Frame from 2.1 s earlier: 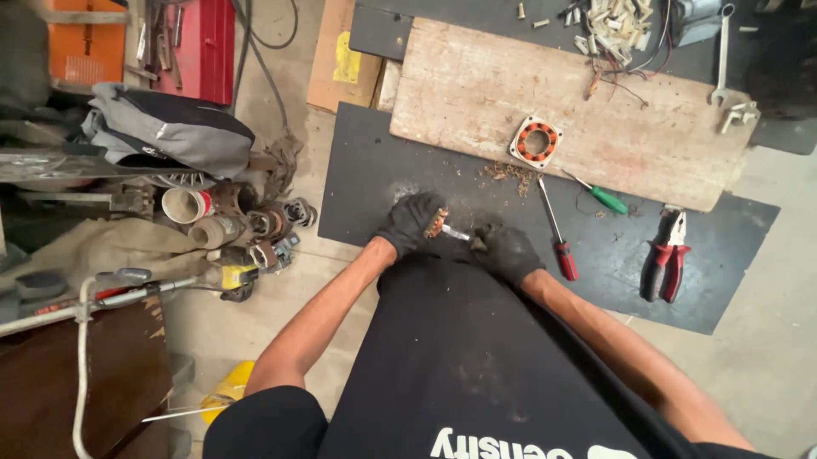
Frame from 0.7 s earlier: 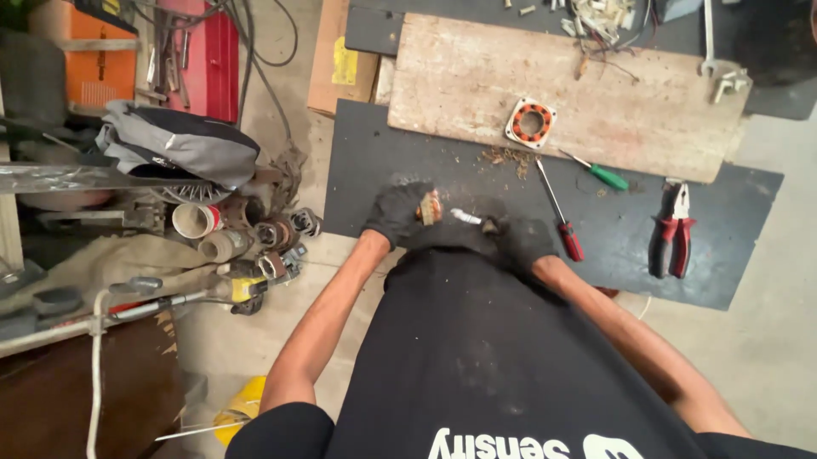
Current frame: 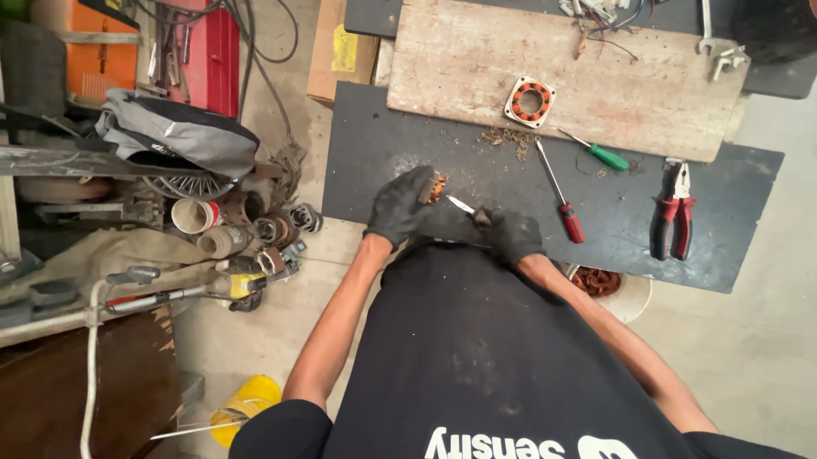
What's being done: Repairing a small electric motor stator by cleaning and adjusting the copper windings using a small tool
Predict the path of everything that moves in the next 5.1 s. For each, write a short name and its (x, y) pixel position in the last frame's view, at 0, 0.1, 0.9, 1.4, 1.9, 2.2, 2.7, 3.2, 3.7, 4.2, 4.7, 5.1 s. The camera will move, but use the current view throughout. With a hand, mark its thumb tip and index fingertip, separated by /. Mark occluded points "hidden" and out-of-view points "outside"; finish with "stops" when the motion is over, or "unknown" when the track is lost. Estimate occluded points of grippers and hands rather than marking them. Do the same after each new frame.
right hand: (475, 229)/(485, 216) (474, 226)/(480, 207) (472, 222)/(479, 210) (471, 223)/(476, 207) (467, 226)/(473, 206) (466, 218)/(476, 203) (466, 222)/(474, 203) (464, 230)/(468, 210) (469, 226)/(476, 208) (457, 224)/(475, 213) (460, 223)/(472, 202) (461, 225)/(467, 204)

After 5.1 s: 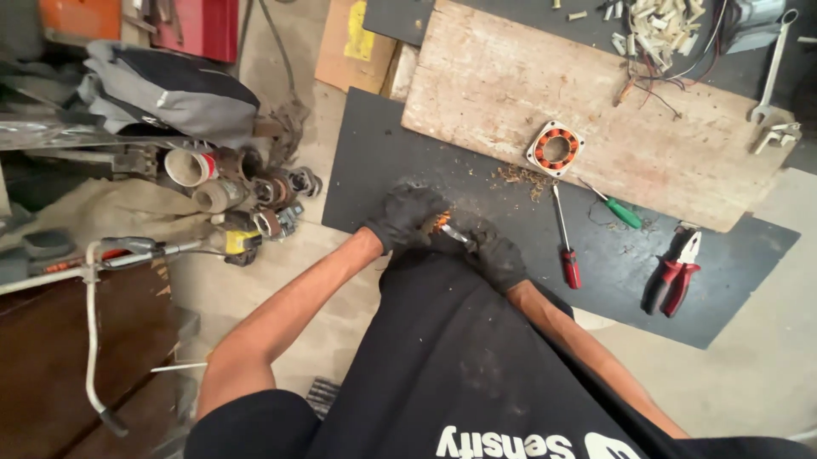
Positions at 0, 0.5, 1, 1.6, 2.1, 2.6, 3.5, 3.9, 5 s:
left hand: (435, 248)/(451, 204) (437, 258)/(452, 209) (440, 251)/(453, 205) (445, 249)/(456, 207) (443, 242)/(459, 200) (441, 241)/(451, 202) (433, 248)/(451, 202) (444, 232)/(448, 207) (454, 247)/(455, 212)
right hand: (464, 256)/(474, 234) (474, 260)/(478, 237) (464, 256)/(471, 236) (470, 250)/(484, 236) (475, 250)/(478, 232) (472, 267)/(480, 249) (460, 249)/(472, 234) (461, 253)/(471, 236) (463, 267)/(476, 253)

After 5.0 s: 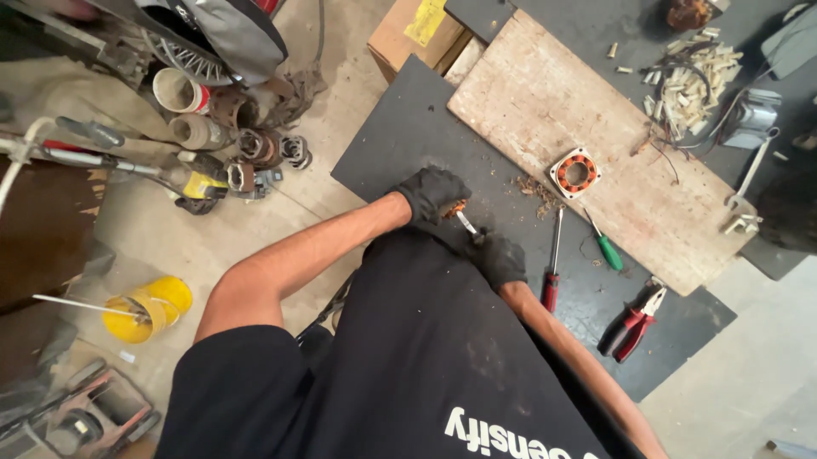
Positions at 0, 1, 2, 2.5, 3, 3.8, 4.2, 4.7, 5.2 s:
left hand: (454, 232)/(465, 200) (450, 226)/(468, 190) (437, 228)/(461, 192) (447, 225)/(463, 194) (441, 228)/(464, 191) (443, 225)/(469, 191) (448, 230)/(465, 197) (456, 214)/(457, 201) (452, 210)/(458, 197)
right hand: (464, 248)/(477, 241) (464, 240)/(475, 230) (468, 247)/(482, 236) (469, 242)/(477, 223) (465, 245)/(479, 224) (479, 269)/(488, 245) (481, 266)/(476, 258) (477, 264)/(474, 236) (473, 248)/(479, 242)

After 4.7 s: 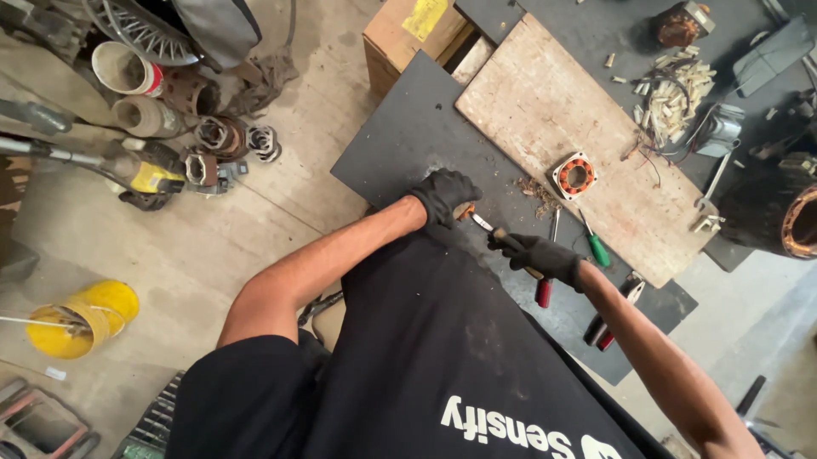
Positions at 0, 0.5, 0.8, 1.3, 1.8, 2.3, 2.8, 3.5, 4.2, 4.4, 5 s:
small knife with wooden handle: (499, 236) (494, 229) (493, 233) (489, 237) (480, 235) (487, 231) (494, 236) (494, 229) (493, 235) (490, 231) (486, 237)
left hand: (473, 214)/(473, 202) (468, 211)/(473, 197) (468, 216)/(472, 203) (457, 225)/(472, 198) (468, 231)/(483, 195) (473, 222)/(476, 195) (460, 233)/(473, 198) (448, 226)/(472, 198) (455, 234)/(470, 199) (454, 226)/(469, 196) (464, 232)/(473, 194)
right hand: (504, 266)/(495, 238) (500, 250)/(501, 243) (491, 255)/(503, 244) (482, 246)/(490, 233) (475, 248)/(487, 235) (481, 239)/(492, 225) (491, 249)/(496, 232) (492, 241)/(499, 240) (483, 247)/(492, 231) (481, 247)/(490, 234) (475, 246)/(484, 224)

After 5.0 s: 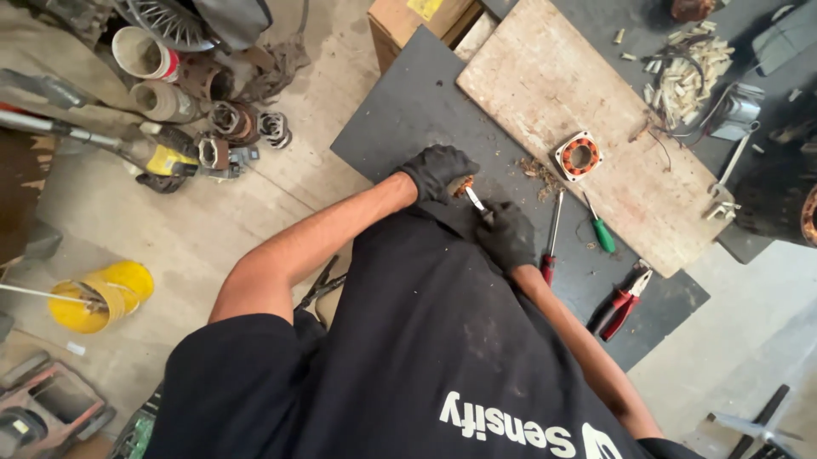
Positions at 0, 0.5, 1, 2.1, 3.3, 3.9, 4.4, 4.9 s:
small knife with wooden handle: (486, 215) (482, 214) (481, 215) (488, 206) (483, 196) (483, 215) (482, 224) (487, 223)
left hand: (464, 211)/(474, 172) (460, 209)/(475, 169) (452, 213)/(475, 170) (462, 192)/(463, 175) (464, 167)/(461, 169) (470, 186)/(469, 183) (455, 204)/(481, 171) (445, 204)/(477, 173)
right hand: (474, 225)/(485, 203) (471, 227)/(486, 209) (471, 226)/(484, 210) (483, 220)/(492, 214) (486, 212)/(480, 213) (480, 229)/(478, 213) (474, 220)/(486, 216) (483, 239)/(487, 224)

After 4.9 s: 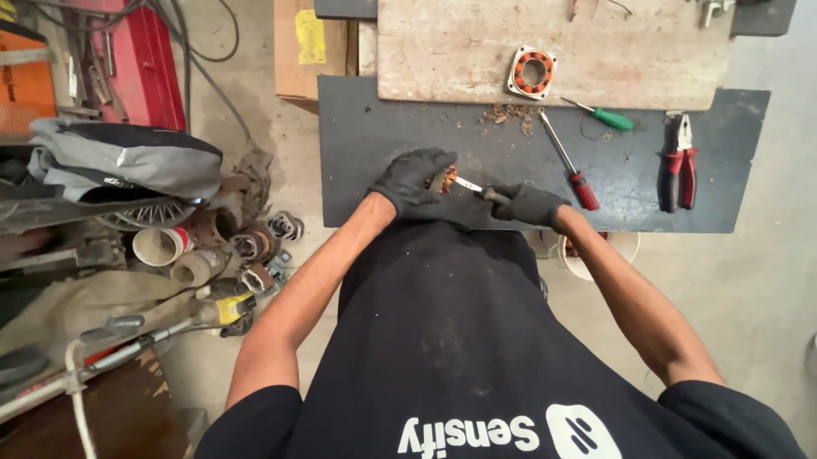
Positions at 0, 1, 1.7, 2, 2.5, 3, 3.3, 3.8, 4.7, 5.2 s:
small round copper-wound stator: (443, 180) (425, 168) (444, 155) (448, 156) (451, 161) (450, 163) (450, 164) (450, 162) (451, 152) (449, 155)
small knife with wooden handle: (490, 195) (501, 204) (509, 185) (513, 178) (515, 168) (506, 167) (505, 166) (497, 169) (491, 177) (491, 175)
left hand: (447, 201)/(454, 155) (418, 183)/(422, 138) (443, 188)/(448, 132) (445, 174)/(454, 122) (444, 183)/(457, 126) (456, 182)/(456, 137) (459, 182)/(457, 137) (460, 182)/(453, 137) (442, 132)/(452, 132) (446, 127)/(451, 123)
right hand: (496, 213)/(492, 195) (500, 223)/(506, 192) (509, 201)/(512, 183) (520, 194)/(514, 176) (528, 181)/(519, 164) (510, 178)/(508, 164) (506, 173)/(506, 162) (501, 180)/(504, 166) (489, 188)/(498, 168) (490, 186)/(498, 169)

